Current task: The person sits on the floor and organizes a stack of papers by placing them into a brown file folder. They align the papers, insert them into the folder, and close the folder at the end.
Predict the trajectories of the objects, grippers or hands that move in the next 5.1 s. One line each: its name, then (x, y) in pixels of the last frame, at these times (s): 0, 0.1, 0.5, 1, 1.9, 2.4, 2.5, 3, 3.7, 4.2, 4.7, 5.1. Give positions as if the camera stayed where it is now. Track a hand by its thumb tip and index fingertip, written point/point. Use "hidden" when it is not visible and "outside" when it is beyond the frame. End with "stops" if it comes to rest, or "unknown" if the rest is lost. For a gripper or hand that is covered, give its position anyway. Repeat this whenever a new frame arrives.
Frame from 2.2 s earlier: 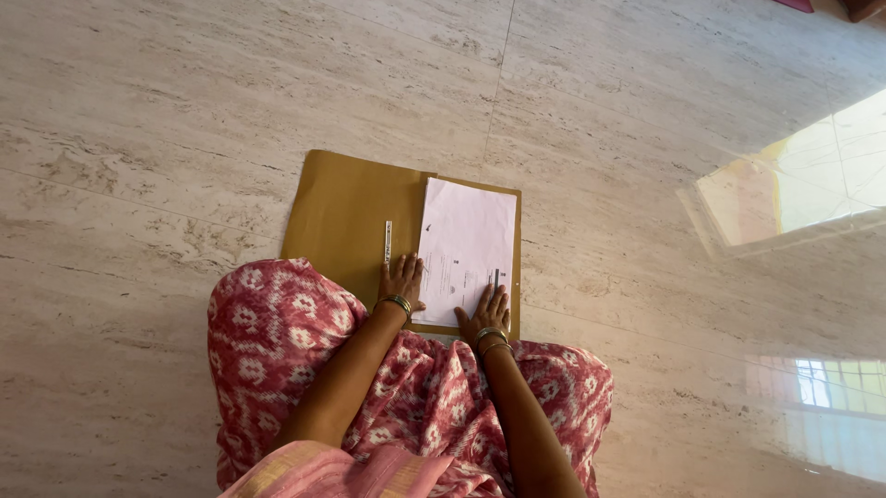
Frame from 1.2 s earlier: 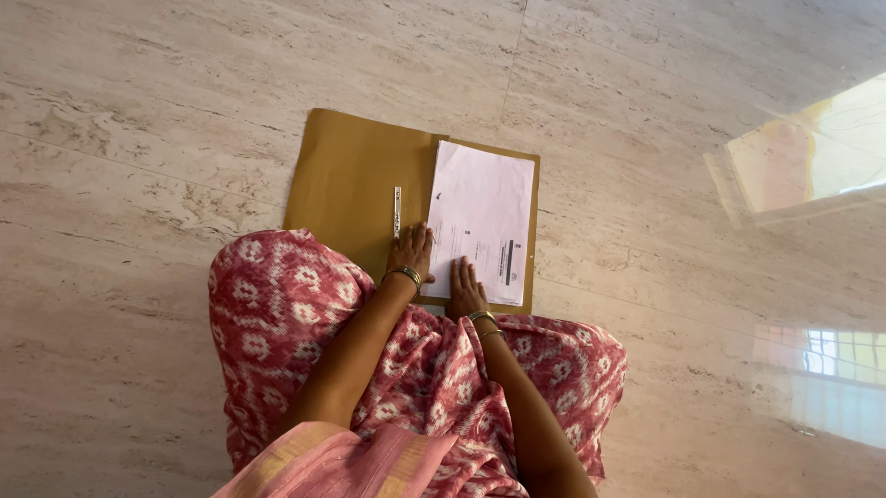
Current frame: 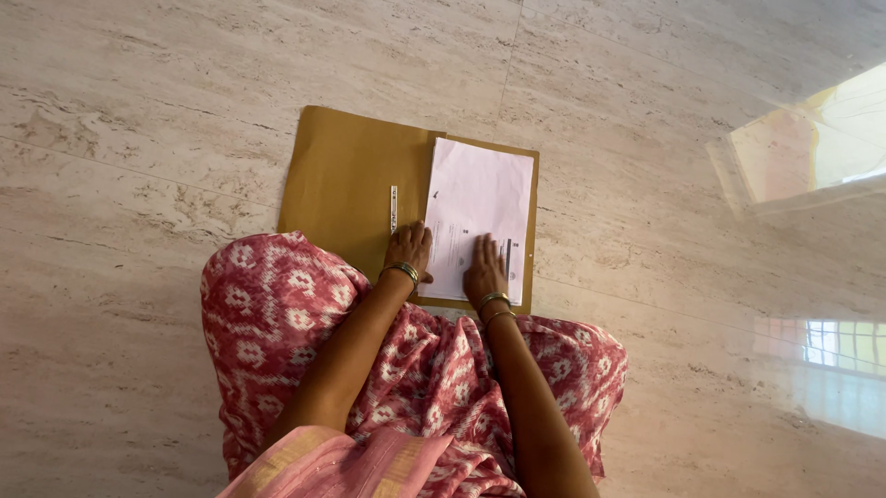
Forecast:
metal fastener strip: (393, 212) (393, 212) (393, 212) (393, 212) (393, 212) (393, 218) (394, 222) (384, 223) (438, 235) (436, 216) stops
left hand: (428, 282)/(424, 227) (427, 279)/(423, 226) (426, 286)/(423, 235) (424, 288)/(420, 234) (413, 257)/(401, 218) (395, 226)/(394, 210) (394, 228)/(393, 212) (400, 232)/(395, 218) (414, 231)/(411, 219) (426, 241)/(429, 236) stops
right hand: (476, 270)/(482, 233) (453, 268)/(457, 232) (447, 222)/(438, 187) (473, 207)/(476, 169) (483, 278)/(495, 256) (393, 269)/(399, 253) (391, 260)/(404, 254) (402, 251)/(410, 257) (453, 264)/(455, 261) (443, 254)/(443, 250) stops

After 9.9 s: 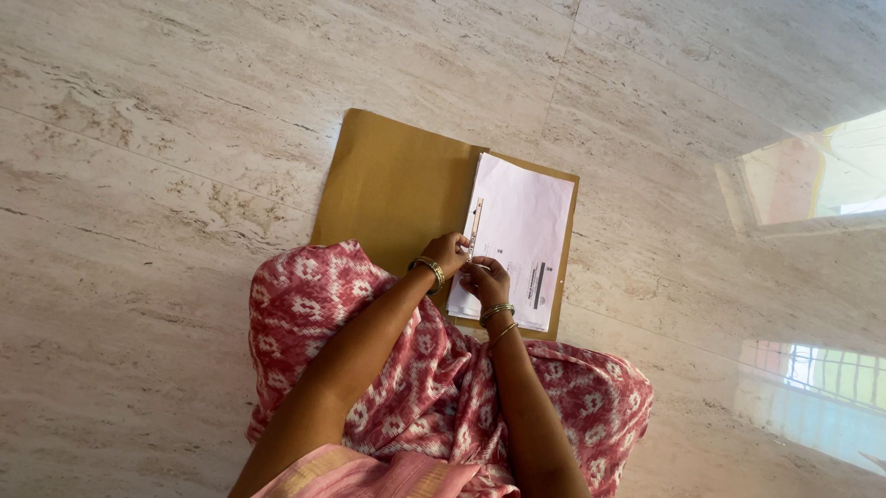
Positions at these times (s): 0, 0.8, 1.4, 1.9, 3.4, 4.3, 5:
left hand: (466, 255)/(466, 245) (465, 254)/(464, 235) (452, 261)/(457, 254) (457, 262)/(460, 253) (453, 256)/(458, 249) (446, 260)/(454, 240) (446, 261)/(459, 237)
right hand: (472, 264)/(473, 260) (470, 270)/(473, 261) (478, 266)/(465, 241) (468, 250)/(468, 223) (466, 241)/(472, 212) (460, 257)/(464, 234) (459, 262)/(463, 251)

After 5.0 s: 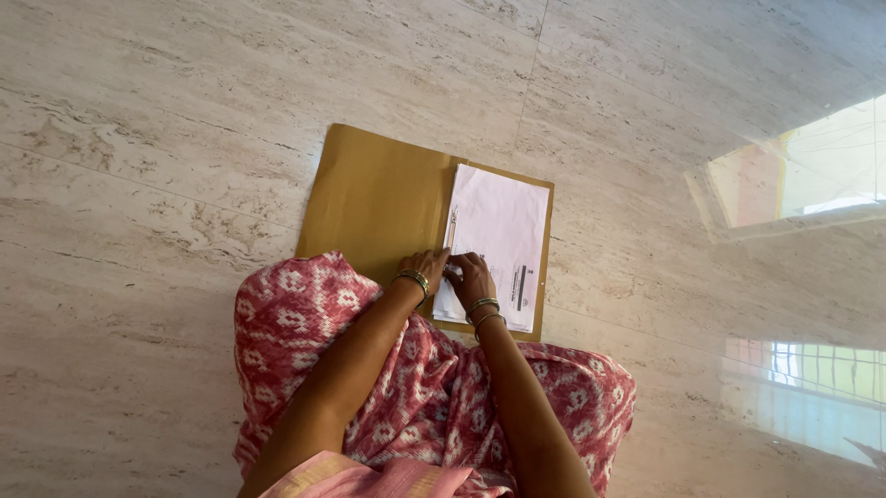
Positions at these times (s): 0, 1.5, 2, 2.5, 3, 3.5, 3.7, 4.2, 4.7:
brown file folder: (425, 234) (425, 234) (425, 234) (425, 234) (425, 234) (425, 234) (435, 222) (440, 226) (458, 228)
left hand: (435, 272)/(446, 249) (439, 285)/(444, 251) (427, 281)/(446, 246) (425, 284)/(434, 253) (437, 282)/(437, 249) (339, 216)/(300, 201) (342, 211)/(297, 200) (352, 203)/(314, 207) (409, 215)/(394, 220)
right hand: (447, 272)/(450, 261) (439, 287)/(445, 265) (442, 296)/(450, 260) (424, 314)/(451, 263) (427, 314)/(453, 264) (429, 309)/(451, 265) stops

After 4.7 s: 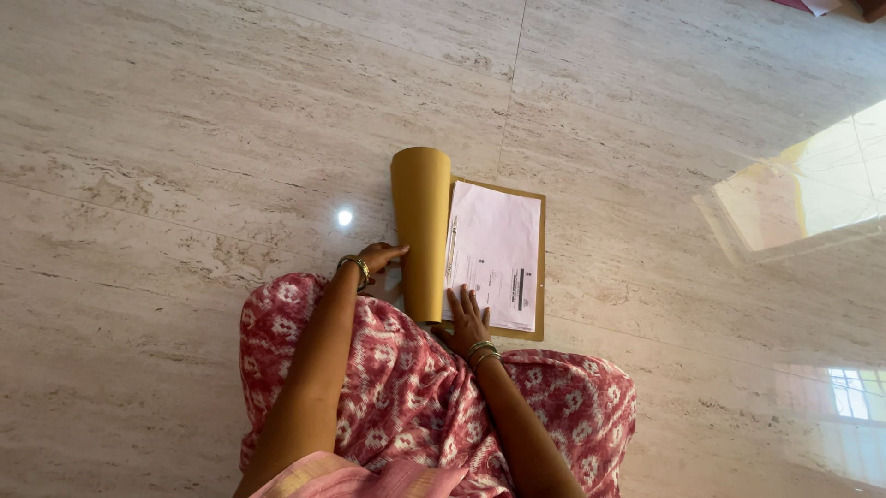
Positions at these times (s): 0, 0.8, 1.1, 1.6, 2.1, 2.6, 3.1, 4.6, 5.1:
brown file folder: (450, 250) (481, 247) (493, 255) stops
left hand: (408, 246)/(399, 255) (447, 270)/(435, 237) (487, 291)/(487, 257) (468, 313)/(470, 283) (461, 325)/(458, 285) (469, 331)/(455, 279) (471, 339)/(453, 288) (471, 334)/(460, 273) (469, 332)/(459, 271)
right hand: (432, 330)/(451, 288) (510, 301)/(518, 279) (548, 300)/(543, 285) (534, 303)/(557, 293) (490, 319)/(512, 296) (481, 320)/(499, 297) (435, 282)/(450, 253) (498, 305)/(524, 266) (490, 334)/(522, 304)

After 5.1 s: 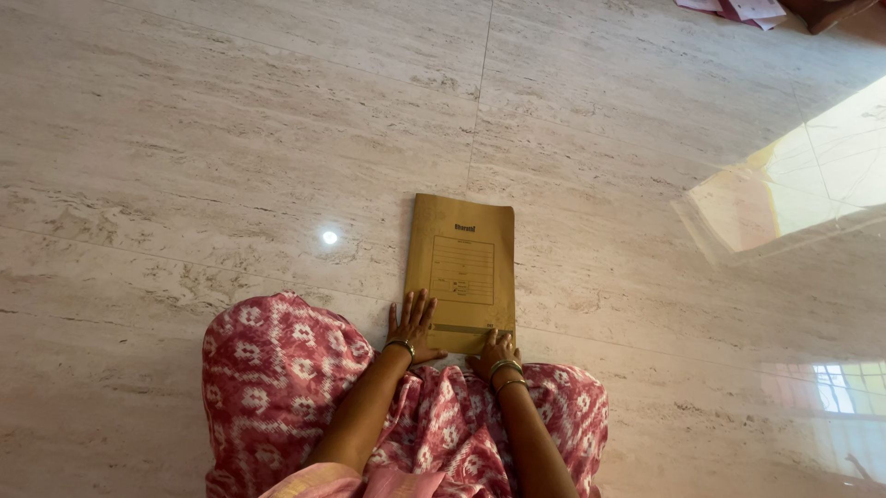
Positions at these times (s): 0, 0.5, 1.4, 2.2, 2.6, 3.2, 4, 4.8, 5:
brown file folder: (461, 275) (461, 275) (461, 275) (461, 275) (463, 273) (464, 272) (460, 268) (400, 263) (399, 266)
left hand: (444, 357)/(432, 296) (439, 351)/(430, 301) (437, 351)/(433, 300) (437, 354)/(429, 294) (438, 353)/(430, 293) (438, 350)/(426, 298) (452, 361)/(438, 321) (429, 333)/(391, 301) (433, 344)/(407, 310)
right hand: (467, 358)/(497, 326) (461, 359)/(483, 324) (472, 323)/(484, 304) (491, 318)/(515, 304) (495, 320)/(523, 306) (543, 305)/(512, 296) (477, 361)/(477, 339) (452, 346)/(458, 326) (450, 348)/(456, 327)

